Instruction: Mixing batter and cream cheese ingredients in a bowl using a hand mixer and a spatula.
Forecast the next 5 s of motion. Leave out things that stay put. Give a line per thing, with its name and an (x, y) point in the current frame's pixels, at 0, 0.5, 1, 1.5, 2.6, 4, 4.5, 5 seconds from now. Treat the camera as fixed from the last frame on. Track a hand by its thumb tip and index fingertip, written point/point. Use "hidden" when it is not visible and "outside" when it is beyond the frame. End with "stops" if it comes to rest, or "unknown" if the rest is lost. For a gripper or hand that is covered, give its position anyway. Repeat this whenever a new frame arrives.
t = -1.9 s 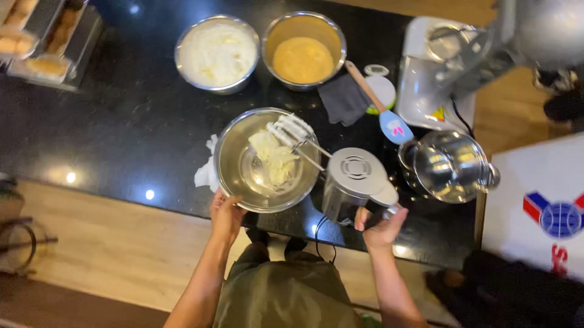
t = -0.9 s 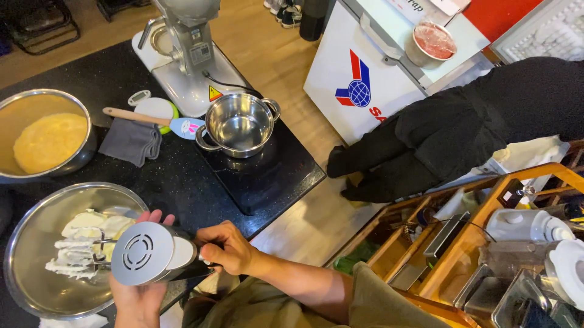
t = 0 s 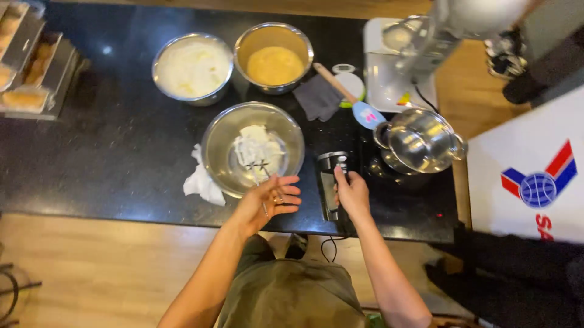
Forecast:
silver and black hand mixer: (336, 190) (321, 182) stops
metal beater: (256, 178) (266, 169) (241, 161) (244, 166) hidden (245, 165) (235, 162) (237, 157)
metal beater: (266, 170) (272, 164) (281, 146) (268, 147) (262, 154) (270, 148) stops
left hand: (272, 172)/(295, 178) (285, 191)/(294, 200) (243, 182)/(254, 204) (229, 176)/(230, 178) (234, 159)/(235, 161) (234, 174)/(230, 170) (224, 173)/(217, 171) (218, 162)/(216, 161)
right hand: (338, 167)/(336, 183) (278, 182)/(269, 194) (306, 166)/(301, 166) (287, 142)/(293, 138) (265, 137)/(268, 141) (284, 148)/(289, 139) (283, 146)/(289, 139) (285, 147)/(291, 143)

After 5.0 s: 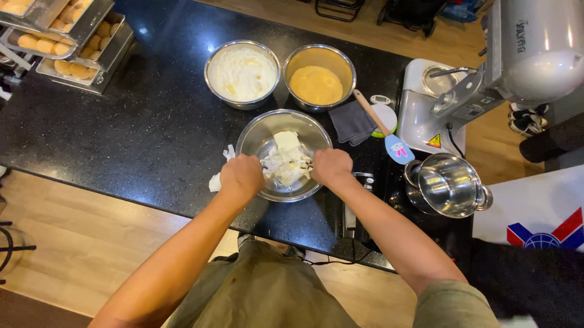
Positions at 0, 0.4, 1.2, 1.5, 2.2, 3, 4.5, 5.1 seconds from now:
metal beater: (272, 169) (273, 169) hidden hidden (264, 146) (272, 128) (280, 177) (279, 175)
metal beater: (305, 166) (298, 168) (297, 168) (302, 163) (304, 163) (309, 156) (302, 157) (291, 165)
left hand: (254, 171)/(251, 169) (254, 173)/(253, 172) (279, 155)/(278, 150) (281, 152)/(279, 148) (255, 148)/(246, 150) (260, 141)/(252, 145) (264, 170)/(264, 167) (264, 160)/(263, 154)
right hand: (319, 168)/(324, 165) (314, 171)/(315, 172) (311, 169)/(312, 172) (312, 172)/(312, 176) (316, 167)/(322, 173) (323, 161)/(329, 165) (317, 155)/(322, 146) (306, 157)/(307, 150)

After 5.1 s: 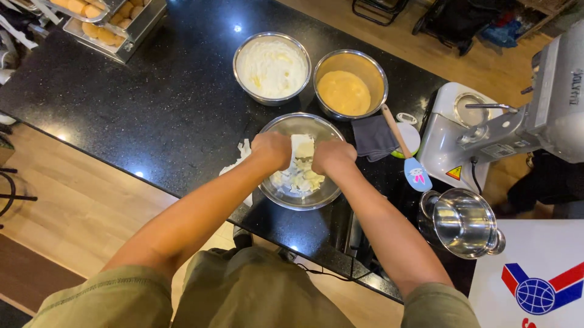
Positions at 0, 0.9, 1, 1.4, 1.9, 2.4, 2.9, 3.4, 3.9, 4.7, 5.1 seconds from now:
silver and black hand mixer: (361, 235) (361, 235) (361, 235) (361, 235) (361, 235) (361, 235) (361, 235) (361, 235) (361, 235) (361, 235) (366, 224)
metal beater: (292, 177) (291, 173) (290, 169) (295, 151) (295, 149) (302, 146) (298, 142) (293, 139) (291, 146) (293, 186) (288, 180)
metal beater: (307, 169) (324, 149) (325, 149) (320, 143) (311, 150) (322, 145) (313, 142) (319, 142) (315, 150) (303, 190) (304, 186)
left hand: (280, 160)/(280, 154) (283, 172)/(277, 165) (281, 170)/(276, 165) (279, 159)/(276, 151) (276, 163)/(275, 159) (288, 149)/(284, 143) (297, 127)/(296, 128) (279, 135)/(278, 132) (273, 154)/(271, 149) (300, 205)/(301, 224) (306, 194)/(309, 203)
right hand: (323, 164)/(326, 157) (338, 158)/(350, 158) (338, 156)/(349, 154) (330, 156)/(331, 160) (326, 163)/(321, 168) (337, 154)/(345, 148) (322, 133)/(325, 127) (331, 148)/(335, 144) (327, 165)/(332, 161) (308, 212)/(305, 224) (365, 209)/(392, 215)

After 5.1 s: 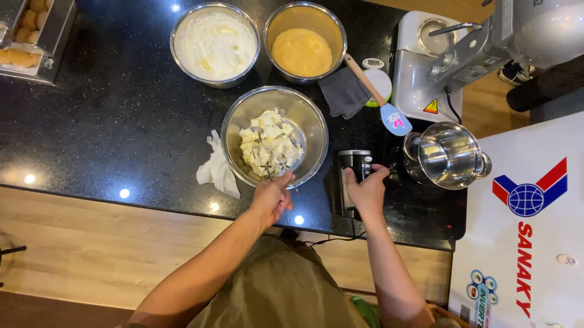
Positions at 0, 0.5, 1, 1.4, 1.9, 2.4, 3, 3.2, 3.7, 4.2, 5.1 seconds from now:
silver and black hand mixer: (353, 182) (353, 195) (347, 196) (332, 195) (320, 214) (343, 206) (326, 207) (329, 205) (338, 197) (335, 198) (328, 191)
metal beater: (266, 162) (265, 157) (259, 160) (269, 162) (268, 160) (270, 162) (265, 161) (269, 159) (270, 158) (269, 150) (270, 156)
metal beater: (283, 164) (287, 151) (281, 152) (287, 156) (284, 161) (291, 159) (287, 157) (286, 152) (300, 142) (290, 144) (282, 147)
left hand: (288, 171)/(293, 179) (299, 155)/(298, 161) (298, 157)/(299, 161) (306, 164)/(309, 172) (305, 176)/(303, 179) (303, 171)/(309, 165) (299, 169)/(305, 174) (303, 170)/(309, 174) (283, 165)/(288, 172) (287, 156)/(293, 165) (294, 165)/(297, 174)
right hand: (348, 169)/(376, 167) (403, 180)/(366, 188) (377, 197)/(362, 206) (327, 214)/(342, 209) (309, 242)/(335, 220) (338, 226)/(347, 213) (318, 231)/(329, 223) (321, 224)/(330, 211) (351, 194)/(347, 207) (339, 203)/(340, 204) (332, 193)/(334, 201)

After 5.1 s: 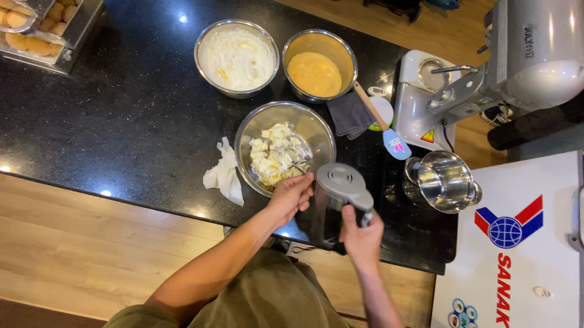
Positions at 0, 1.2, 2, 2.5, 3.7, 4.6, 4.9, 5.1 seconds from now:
silver and black hand mixer: (338, 204) (316, 154) (320, 149) (308, 154) (330, 151) (333, 176) (314, 175) (300, 166)
left hand: (310, 175)/(311, 184) (288, 125)/(291, 108) (297, 120)/(308, 117) (282, 121)/(292, 119) (309, 119)/(316, 117) (313, 143)/(321, 140) (291, 141)/(300, 139) (280, 135)/(288, 131)
right hand: (346, 205)/(346, 213) (297, 133)/(321, 146) (303, 132)/(322, 139) (286, 133)/(302, 136) (312, 133)/(334, 141) (314, 157)/(337, 168) (295, 157)/(318, 164) (282, 149)/(305, 156)

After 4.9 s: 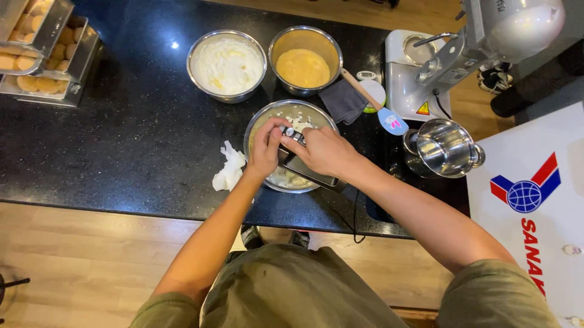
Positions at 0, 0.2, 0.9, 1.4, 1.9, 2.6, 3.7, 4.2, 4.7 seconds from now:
silver and black hand mixer: (306, 157) (291, 151) (318, 149) (291, 143) (310, 121) (326, 129) (337, 144) (324, 155) (289, 150)
left hand: (279, 128)/(288, 127) (267, 124)/(275, 120) (295, 123)/(303, 121) (263, 116)/(271, 112) (286, 94)/(293, 92) (302, 100)/(309, 100) (314, 116)/(317, 115) (301, 129)/(306, 125) (260, 126)/(268, 122)
right hand: (283, 141)/(308, 147) (270, 136)/(295, 141) (298, 136)/(325, 140) (266, 127)/(288, 128) (289, 106)/(310, 107) (306, 114)/(330, 118) (318, 131)/(340, 132) (303, 143)/(328, 145) (264, 139)/(287, 137)

